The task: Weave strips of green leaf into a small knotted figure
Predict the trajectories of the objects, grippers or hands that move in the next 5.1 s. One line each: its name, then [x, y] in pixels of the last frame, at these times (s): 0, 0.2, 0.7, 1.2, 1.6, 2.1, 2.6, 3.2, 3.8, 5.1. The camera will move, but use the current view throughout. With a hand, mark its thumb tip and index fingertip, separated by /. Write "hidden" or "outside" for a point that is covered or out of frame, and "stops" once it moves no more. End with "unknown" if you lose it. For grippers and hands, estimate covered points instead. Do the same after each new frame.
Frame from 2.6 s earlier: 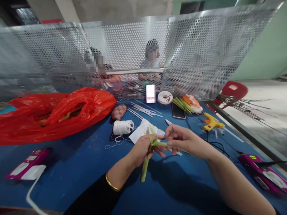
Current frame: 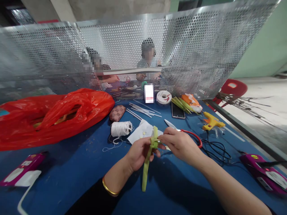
knotted green leaf strips: [154, 143] [154, 143] [153, 142] [152, 143] [152, 143] [150, 141] [154, 145] [159, 156] [152, 147] [152, 145]
left hand: [155, 142]/[162, 141] [151, 137]/[160, 141] [152, 131]/[159, 141] [151, 130]/[158, 145] [150, 130]/[159, 145] [146, 127]/[156, 140] [154, 132]/[163, 147] [159, 139]/[174, 161] [153, 133]/[156, 153] [152, 135]/[159, 137]
right hand: [163, 139]/[158, 143] [163, 139]/[158, 143] [159, 138]/[159, 140] [157, 140]/[153, 139] [159, 139]/[155, 142] [161, 136]/[156, 135] [160, 138]/[156, 138] [132, 130]/[138, 131] [156, 137]/[153, 133] [155, 146]/[160, 150]

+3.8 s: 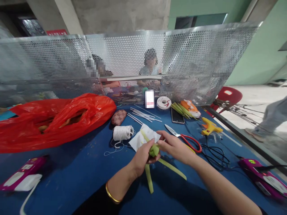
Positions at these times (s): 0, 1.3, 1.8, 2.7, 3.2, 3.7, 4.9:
knotted green leaf strips: [154, 150] [154, 149] [153, 144] [157, 145] [158, 142] [154, 144] [151, 146]
left hand: [155, 137]/[158, 157] [154, 139]/[161, 142] [152, 135]/[156, 139] [153, 136]/[156, 135] [158, 138]/[159, 140] [156, 140]/[155, 143] [147, 135]/[146, 140]
right hand: [158, 141]/[155, 137] [157, 150]/[162, 154] [158, 140]/[160, 150] [151, 149]/[154, 150] [155, 142]/[160, 146] [153, 144]/[157, 151] [157, 147]/[155, 151]

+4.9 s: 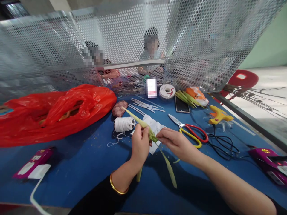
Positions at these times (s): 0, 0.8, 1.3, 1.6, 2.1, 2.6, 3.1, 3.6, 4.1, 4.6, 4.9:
knotted green leaf strips: [152, 137] [154, 137] [156, 140] [161, 137] [163, 138] [161, 138] [162, 136] [161, 138] [160, 135] stops
left hand: [148, 126]/[148, 131] [151, 126]/[150, 131] [150, 127]/[149, 129] [163, 133]/[160, 137] [165, 138]/[162, 139] [162, 132]/[160, 138] [162, 133]/[161, 139] [161, 136]/[161, 142] [161, 132]/[161, 140] [158, 131]/[157, 137] [157, 130]/[156, 137]
right hand: [159, 138]/[157, 143] [156, 142]/[157, 144] [159, 147]/[164, 148] [162, 145]/[168, 145] [167, 147]/[169, 147] [161, 136]/[168, 143] [167, 132]/[172, 137] [163, 132]/[166, 139] [163, 129]/[161, 127] [157, 139]/[159, 136] [161, 138]/[158, 137]

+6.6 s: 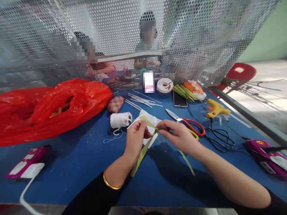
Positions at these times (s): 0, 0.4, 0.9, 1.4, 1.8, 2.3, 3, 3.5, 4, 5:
knotted green leaf strips: [157, 130] [156, 128] [156, 131] [158, 136] [157, 137] [155, 132] [154, 132] [155, 132] stops
left hand: [149, 120]/[148, 128] [156, 126]/[157, 133] [160, 128]/[159, 135] [161, 131]/[157, 141] [163, 137]/[162, 141] [161, 131]/[159, 134] [160, 130]/[154, 129] [156, 127]/[155, 127] stops
right hand: [159, 131]/[157, 130] [159, 130]/[157, 129] [159, 132]/[157, 134] [163, 133]/[160, 133] [164, 131]/[160, 132] [164, 126]/[160, 125] [156, 134]/[161, 142] [152, 137]/[155, 144] [150, 140]/[154, 147] [150, 138]/[154, 147]

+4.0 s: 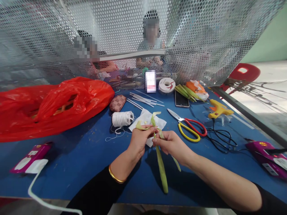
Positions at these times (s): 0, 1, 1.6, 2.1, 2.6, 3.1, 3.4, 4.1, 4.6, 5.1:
knotted green leaf strips: [157, 132] [158, 132] [157, 130] [153, 125] [152, 126] [155, 128] [154, 126] [161, 122] [180, 78] [178, 84]
left hand: [159, 126]/[156, 127] [159, 128]/[155, 126] [158, 125]/[155, 125] [157, 124]/[153, 125] [156, 125]/[152, 124] [160, 127]/[156, 126] [158, 126]/[155, 125] [146, 121]/[158, 122] [158, 128]/[162, 126] [160, 128]/[163, 127]
right hand: [152, 139]/[155, 146] [152, 137]/[156, 146] [152, 136]/[155, 145] [159, 128]/[165, 137] [163, 127]/[167, 137] [160, 129]/[163, 136] [161, 128]/[161, 132] [171, 119]/[163, 119] [185, 74]/[182, 92] [185, 79]/[180, 94]

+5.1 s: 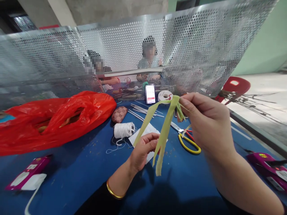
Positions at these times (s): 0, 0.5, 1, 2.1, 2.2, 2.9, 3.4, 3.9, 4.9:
knotted green leaf strips: [174, 102] [169, 113] [157, 139] [157, 141] [157, 141] [162, 145] [158, 140] [155, 141] [155, 142]
left hand: [162, 140]/[164, 139] [158, 136]/[158, 136] [159, 136]/[160, 134] [161, 140]/[158, 142] [161, 140]/[158, 142] [168, 145]/[166, 149] [160, 137]/[162, 140] [159, 136]/[158, 137] [158, 136]/[157, 137]
right hand: [179, 99]/[177, 110] [175, 109]/[172, 115] [163, 141]/[159, 136] [161, 143]/[166, 151] [161, 143]/[167, 151] [163, 136]/[168, 143] [167, 132]/[168, 138] [156, 149]/[160, 159] [157, 150]/[160, 154]

